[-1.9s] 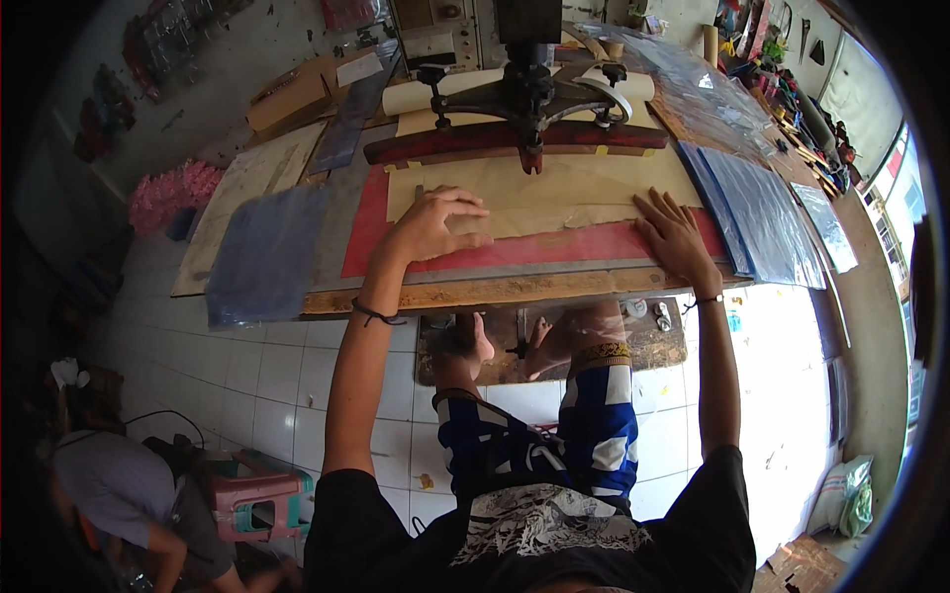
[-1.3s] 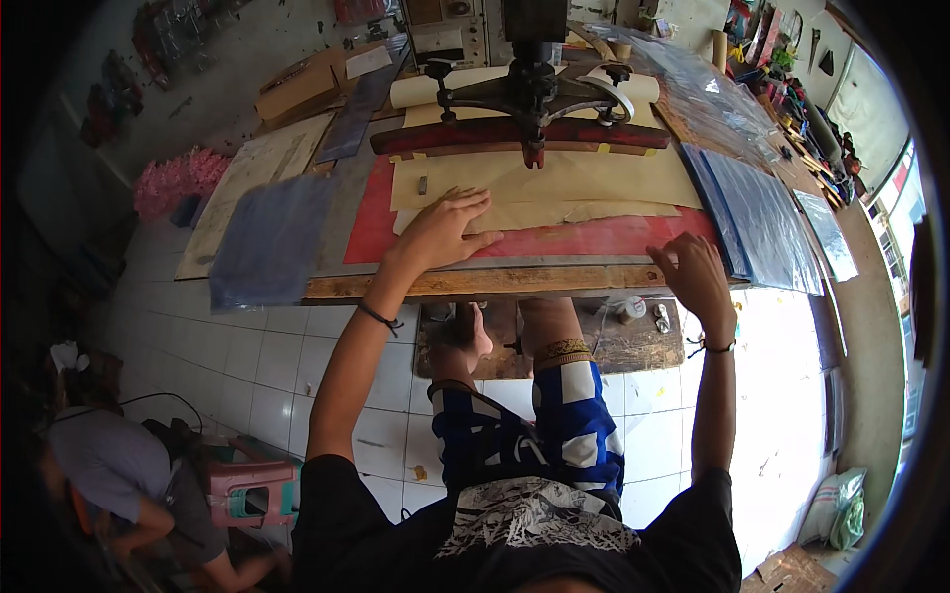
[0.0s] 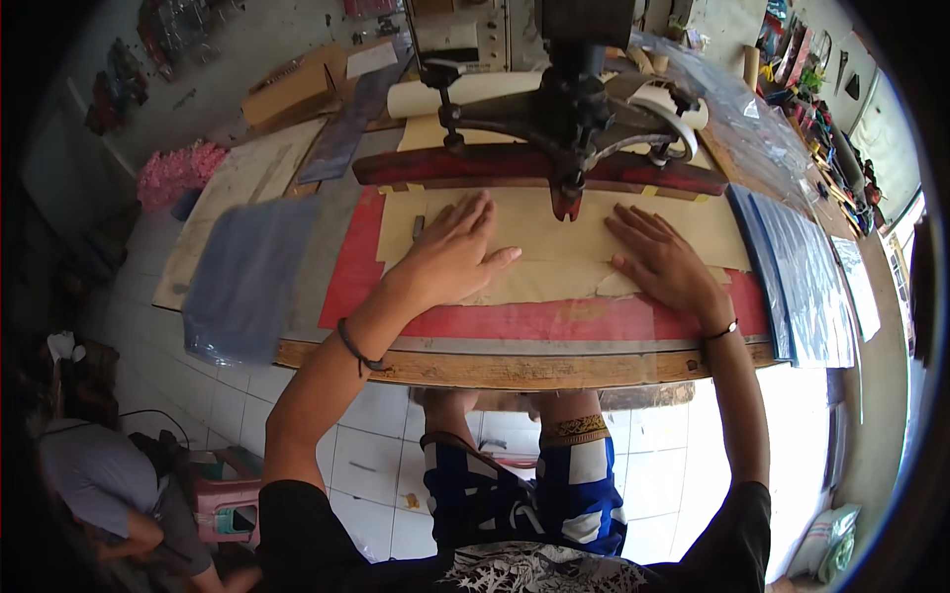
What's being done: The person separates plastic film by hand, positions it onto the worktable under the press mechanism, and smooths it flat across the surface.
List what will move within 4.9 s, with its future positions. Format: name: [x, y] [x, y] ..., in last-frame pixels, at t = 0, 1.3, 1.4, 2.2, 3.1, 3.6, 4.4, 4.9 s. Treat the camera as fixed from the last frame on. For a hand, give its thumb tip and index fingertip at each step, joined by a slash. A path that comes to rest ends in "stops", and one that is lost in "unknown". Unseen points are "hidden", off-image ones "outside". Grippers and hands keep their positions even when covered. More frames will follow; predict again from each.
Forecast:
left hand: [512, 253]/[484, 199] [497, 235]/[453, 190] [497, 235]/[452, 191] [481, 231]/[427, 192] [474, 228]/[423, 188] [473, 227]/[437, 187] [445, 239]/[411, 197] [434, 251]/[394, 204]
right hand: [617, 260]/[612, 219] [626, 237]/[623, 211] [627, 237]/[623, 211] [630, 231]/[645, 205] [623, 243]/[623, 209] [622, 238]/[622, 207] [628, 240]/[624, 215] [634, 240]/[634, 235]

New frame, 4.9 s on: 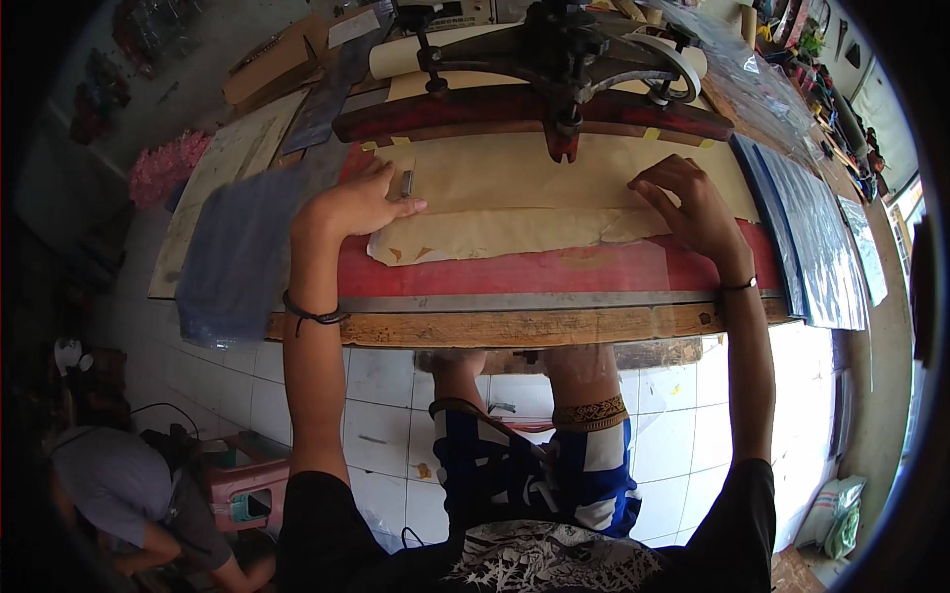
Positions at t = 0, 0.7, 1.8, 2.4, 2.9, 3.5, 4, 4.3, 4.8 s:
clear plastic film sheet: [522, 264] [521, 269] [518, 270] [531, 267] [554, 267] stops
left hand: [428, 208]/[383, 162] [420, 208]/[375, 176] [419, 207]/[370, 217] [419, 220]/[380, 218] [421, 253]/[393, 225] [409, 254]/[392, 235] stops
right hand: [642, 189]/[642, 183] [644, 207]/[640, 198] [644, 217]/[637, 205] [663, 228]/[658, 217] [692, 273]/[688, 268] [700, 274]/[695, 274] stops

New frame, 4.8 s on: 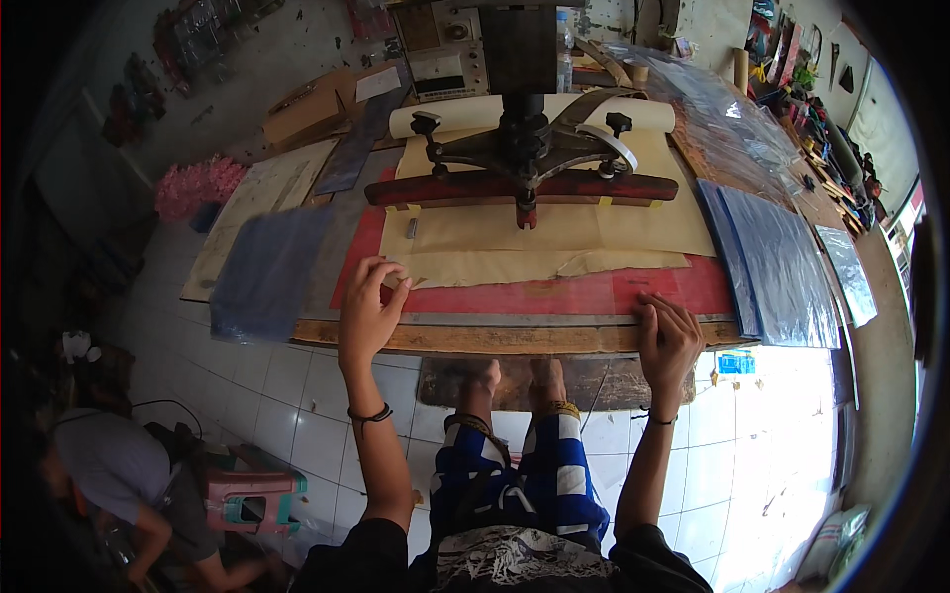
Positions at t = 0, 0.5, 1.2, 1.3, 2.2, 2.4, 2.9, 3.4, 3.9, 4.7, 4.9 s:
clear plastic film sheet: [522, 295] [520, 292] [519, 293] [518, 294] [499, 299] [503, 301] [514, 302] [543, 294] [549, 276] [547, 273] [544, 280]
right hand: [651, 306]/[646, 310] [652, 303]/[645, 307] [654, 301]/[647, 306] [653, 294]/[646, 296] [556, 271]/[548, 240] [564, 291]/[558, 256] [597, 251]/[601, 227] [626, 229]/[625, 226] [677, 206]/[671, 203] [678, 215]/[671, 215] [678, 216]/[667, 215]

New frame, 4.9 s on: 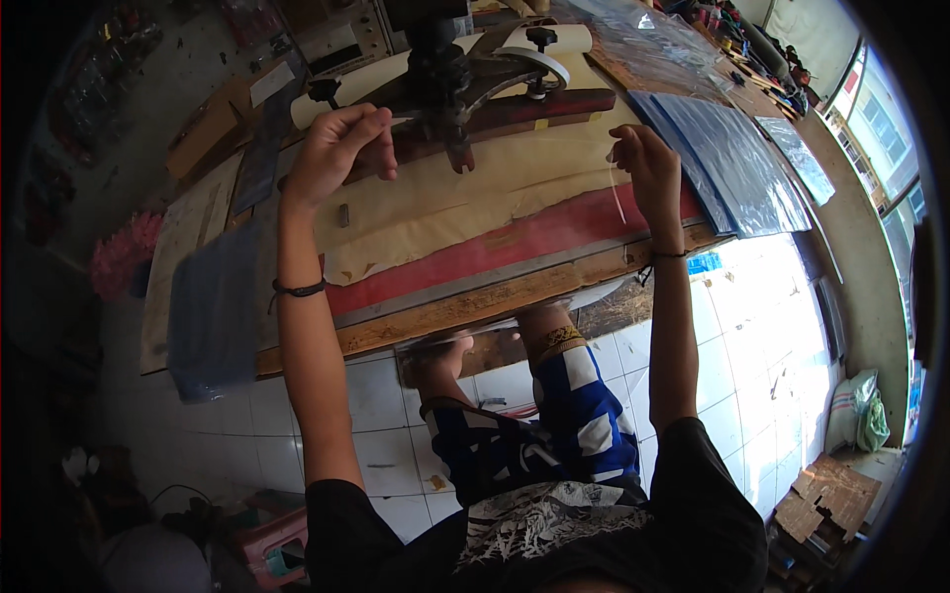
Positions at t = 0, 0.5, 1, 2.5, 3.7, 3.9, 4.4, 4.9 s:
clear plastic film sheet: [502, 230] [512, 239] [503, 239] [504, 234] [509, 257] [507, 262] [514, 270] [516, 267]
left hand: [389, 116]/[386, 147] [406, 208]/[419, 185] [394, 173]/[405, 176] [350, 130]/[349, 145] [366, 399]/[378, 417] [397, 394]/[405, 410] [395, 401]/[407, 404] [399, 403]/[410, 402]
right hand: [624, 130]/[611, 132] [626, 129]/[612, 130] [620, 130]/[608, 134] [623, 136]/[601, 144] [591, 182]/[580, 183] [586, 178]/[577, 181] stops

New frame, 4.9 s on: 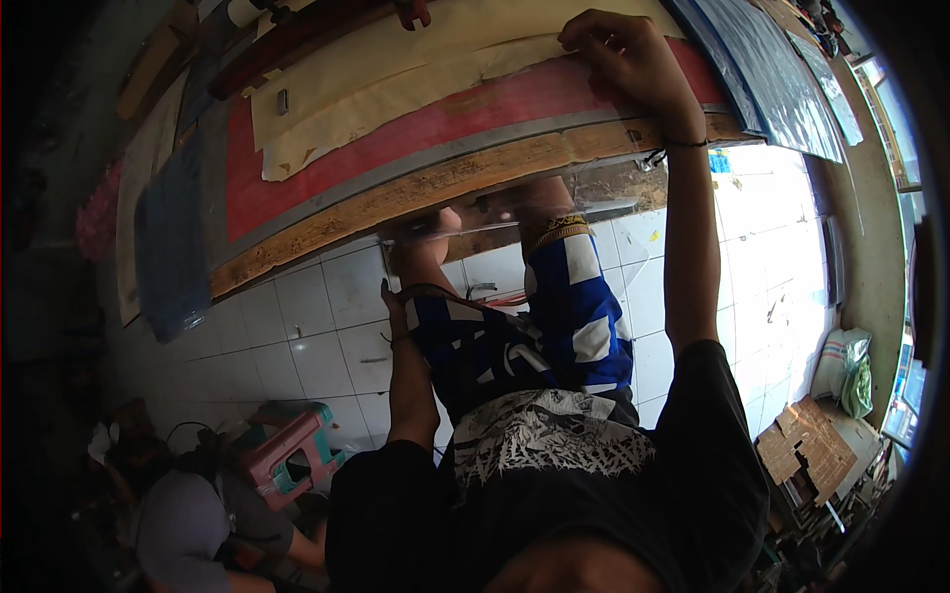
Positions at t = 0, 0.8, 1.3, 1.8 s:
clear plastic film sheet: [490, 141] [488, 129] [504, 121] [509, 122]
left hand: [381, 296]/[394, 294] [523, 10]/outside [495, 48]/[507, 19] [537, 56]/[514, 52]
right hand: [573, 39]/[567, 41] [587, 34]/[583, 46] [591, 26]/[580, 19] [589, 20]/[578, 5]

